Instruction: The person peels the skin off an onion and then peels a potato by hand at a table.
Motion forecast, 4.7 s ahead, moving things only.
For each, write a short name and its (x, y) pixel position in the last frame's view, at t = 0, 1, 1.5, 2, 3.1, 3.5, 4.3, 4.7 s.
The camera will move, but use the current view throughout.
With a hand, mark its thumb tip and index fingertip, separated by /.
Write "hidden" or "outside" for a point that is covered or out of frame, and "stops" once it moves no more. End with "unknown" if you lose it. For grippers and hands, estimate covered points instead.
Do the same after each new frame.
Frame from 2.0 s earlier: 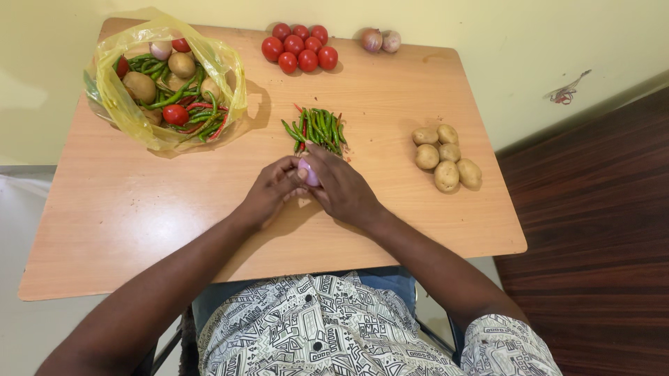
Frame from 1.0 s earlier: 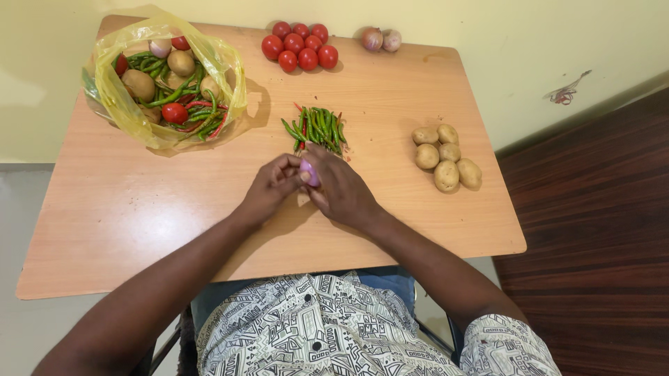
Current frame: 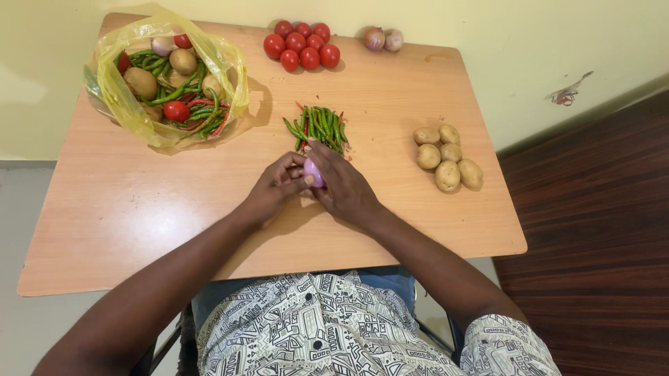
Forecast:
left hand: (309, 177)/(313, 167) (311, 173)/(314, 165) (312, 175)/(312, 156) (312, 184)/(309, 154) (316, 184)/(313, 157) (313, 183)/(301, 154) (301, 161)/(312, 158) (310, 176)/(314, 163)

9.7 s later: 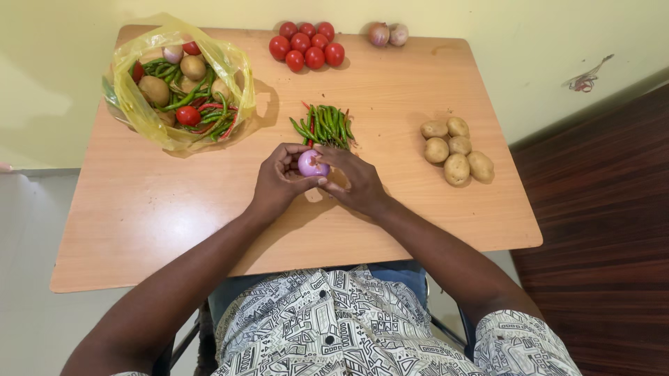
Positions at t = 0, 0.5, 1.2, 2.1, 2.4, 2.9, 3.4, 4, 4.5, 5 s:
left hand: (321, 179)/(310, 151) (321, 181)/(311, 150) (316, 179)/(313, 156) (315, 178)/(319, 150) (315, 178)/(318, 150) (305, 164)/(308, 148) (315, 174)/(313, 152) (316, 176)/(318, 160) (316, 174)/(313, 161) (316, 176)/(322, 165)

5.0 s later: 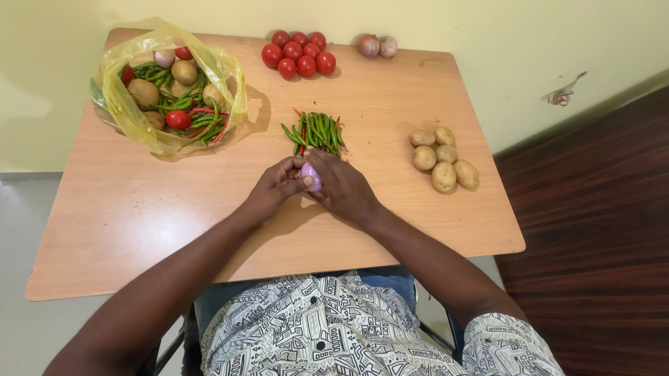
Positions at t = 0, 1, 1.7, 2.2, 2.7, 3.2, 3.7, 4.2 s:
left hand: (309, 180)/(314, 169) (310, 180)/(316, 167) (310, 186)/(311, 166) (302, 172)/(302, 164) (303, 176)/(310, 168) (309, 182)/(302, 161) (306, 180)/(300, 162) (309, 185)/(302, 155)

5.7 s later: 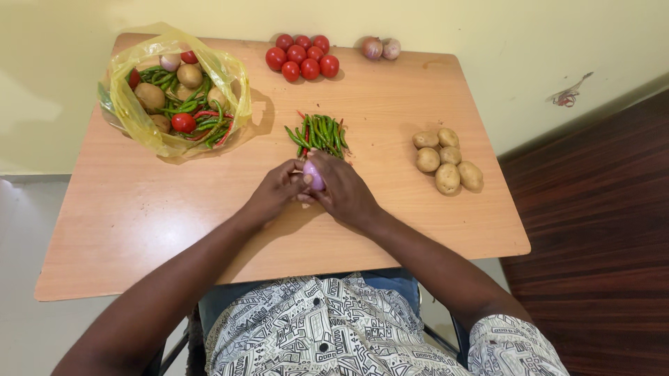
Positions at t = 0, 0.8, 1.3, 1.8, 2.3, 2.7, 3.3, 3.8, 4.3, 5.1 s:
left hand: (309, 179)/(315, 173) (313, 188)/(308, 161) (315, 189)/(308, 163) (317, 194)/(305, 161) (313, 188)/(309, 163) (316, 195)/(311, 160) (312, 186)/(309, 164) (312, 188)/(314, 164) (315, 192)/(305, 166) (308, 180)/(298, 164)
right hand: (309, 193)/(311, 155) (310, 191)/(315, 149) (311, 194)/(318, 150) (314, 197)/(310, 154) (311, 198)/(314, 154) (312, 199)/(315, 151) (308, 189)/(306, 158) (313, 196)/(317, 149) (310, 192)/(309, 154) (312, 188)/(299, 166)

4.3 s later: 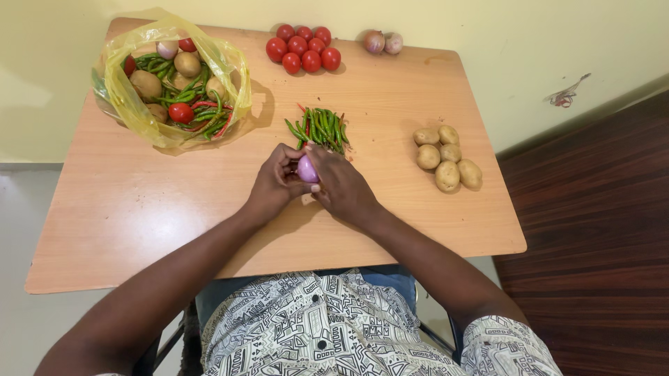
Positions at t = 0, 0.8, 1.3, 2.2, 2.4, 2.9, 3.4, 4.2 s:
left hand: (315, 187)/(305, 160) (308, 175)/(298, 158) (305, 166)/(314, 162) (314, 177)/(317, 164) (315, 188)/(311, 163) (301, 164)/(307, 148) (312, 176)/(308, 153) (307, 170)/(306, 153)
right hand: (310, 188)/(310, 149) (312, 183)/(300, 161) (311, 187)/(306, 152) (311, 190)/(313, 150) (311, 193)/(308, 151) (313, 182)/(316, 153) (305, 182)/(306, 157) (308, 187)/(318, 146)

